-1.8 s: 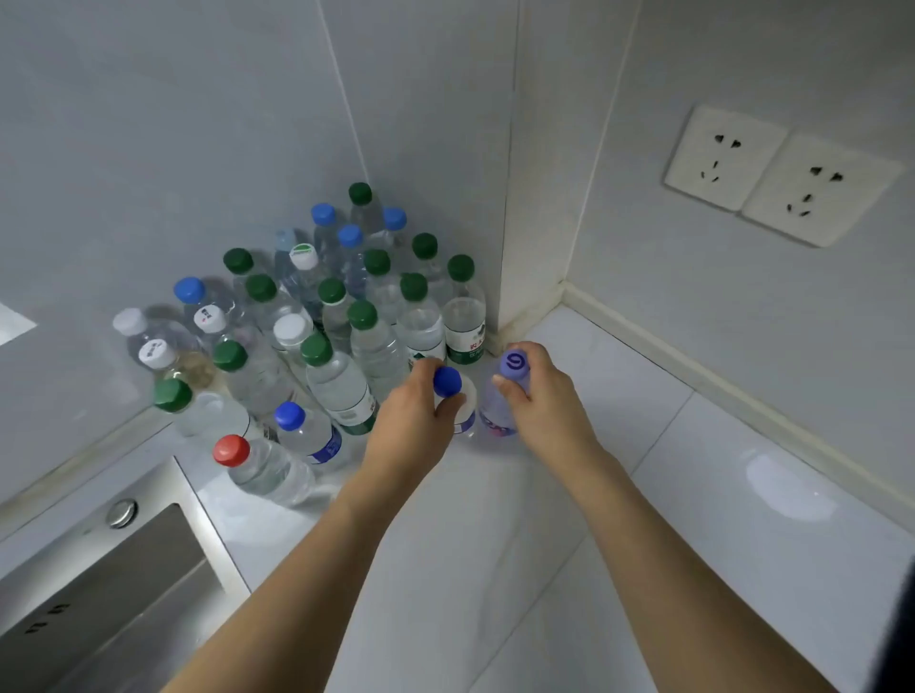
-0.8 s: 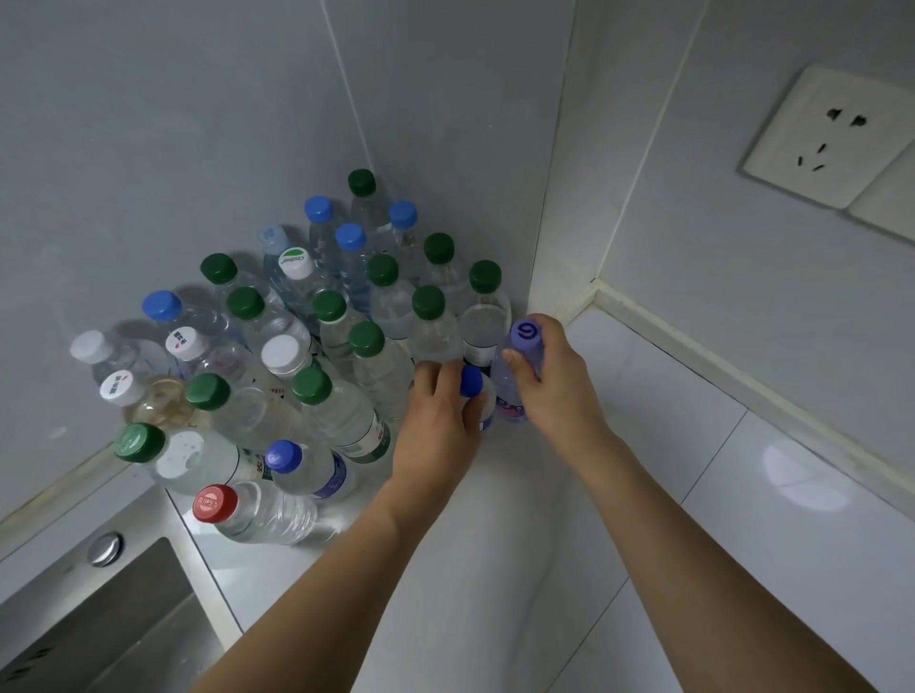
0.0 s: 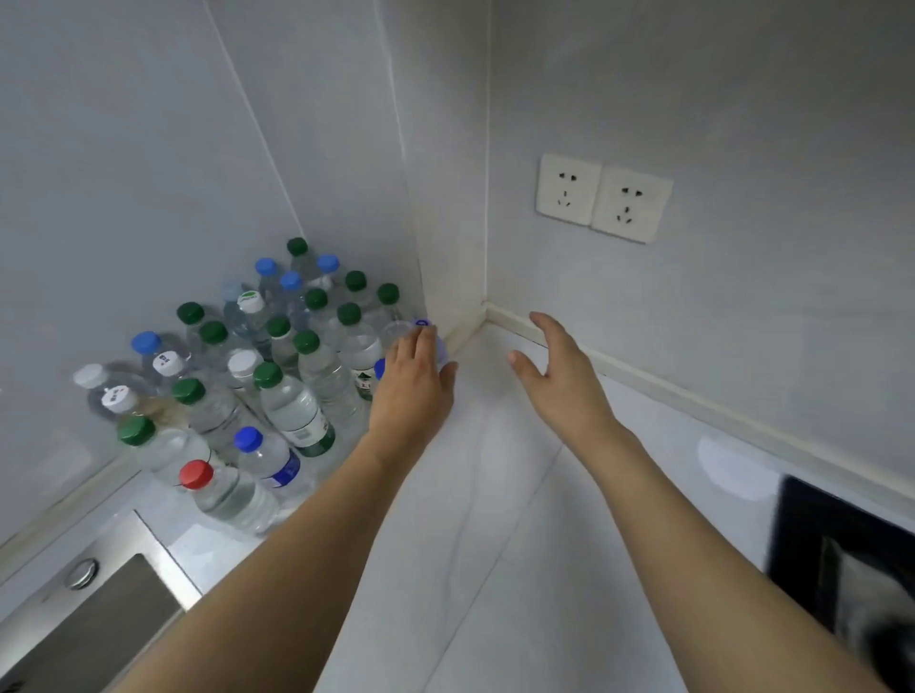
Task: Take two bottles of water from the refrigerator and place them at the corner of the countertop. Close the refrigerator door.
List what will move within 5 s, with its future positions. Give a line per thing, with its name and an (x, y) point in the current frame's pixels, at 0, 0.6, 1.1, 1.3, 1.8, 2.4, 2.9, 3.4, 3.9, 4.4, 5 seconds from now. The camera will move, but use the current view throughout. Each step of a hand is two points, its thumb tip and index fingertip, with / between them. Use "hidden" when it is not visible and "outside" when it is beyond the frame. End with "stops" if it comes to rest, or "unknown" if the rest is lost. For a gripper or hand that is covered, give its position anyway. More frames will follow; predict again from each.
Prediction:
left hand: (451, 360)/(429, 325) (774, 490)/(759, 424) outside outside unknown
right hand: (513, 348)/(533, 310) outside outside unknown

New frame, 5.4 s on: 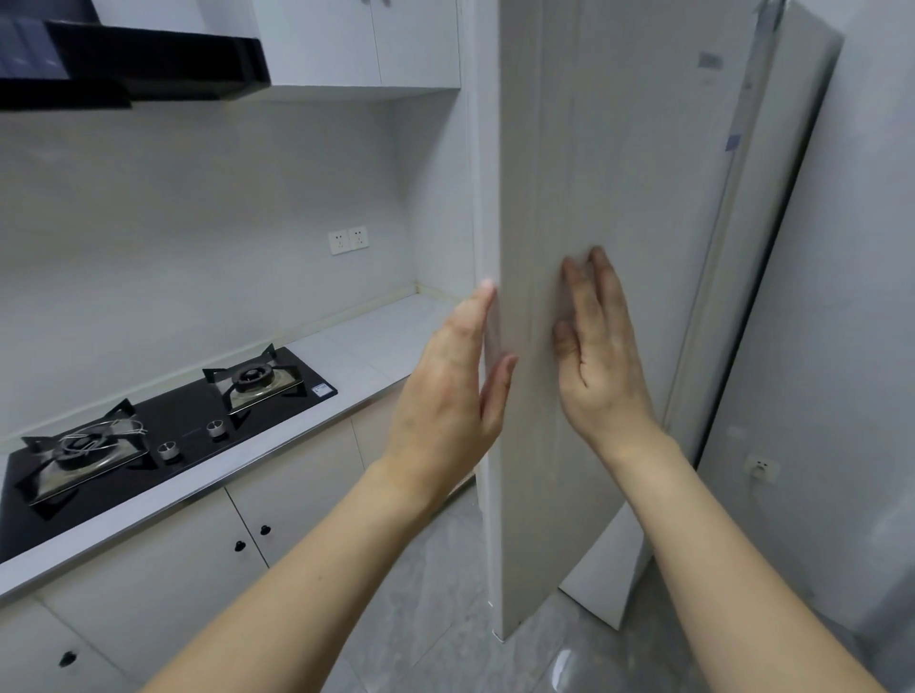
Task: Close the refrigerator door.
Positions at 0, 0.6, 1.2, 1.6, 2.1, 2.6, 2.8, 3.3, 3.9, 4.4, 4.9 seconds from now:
white upper refrigerator door: (608, 286) (567, 250) (545, 237) (540, 231) (533, 216) (536, 207) (541, 204) (553, 200) (564, 192) (558, 186) (546, 193)
left hand: (508, 352)/(480, 280) (410, 301)/(390, 255) (389, 277)/(370, 239) (398, 265)/(379, 229) (414, 246)/(388, 213) (433, 230)/(410, 203) (442, 223)/(421, 199) (462, 216)/(445, 192) (487, 207)/(471, 187) (491, 209)/(474, 189) (480, 206)/(470, 187)
right hand: (561, 318)/(572, 257) (482, 278)/(495, 229) (450, 259)/(460, 217) (447, 251)/(453, 214) (452, 241)/(454, 207) (462, 229)/(464, 199) (468, 224)/(469, 194) (484, 216)/(486, 188) (503, 210)/(506, 184) stops

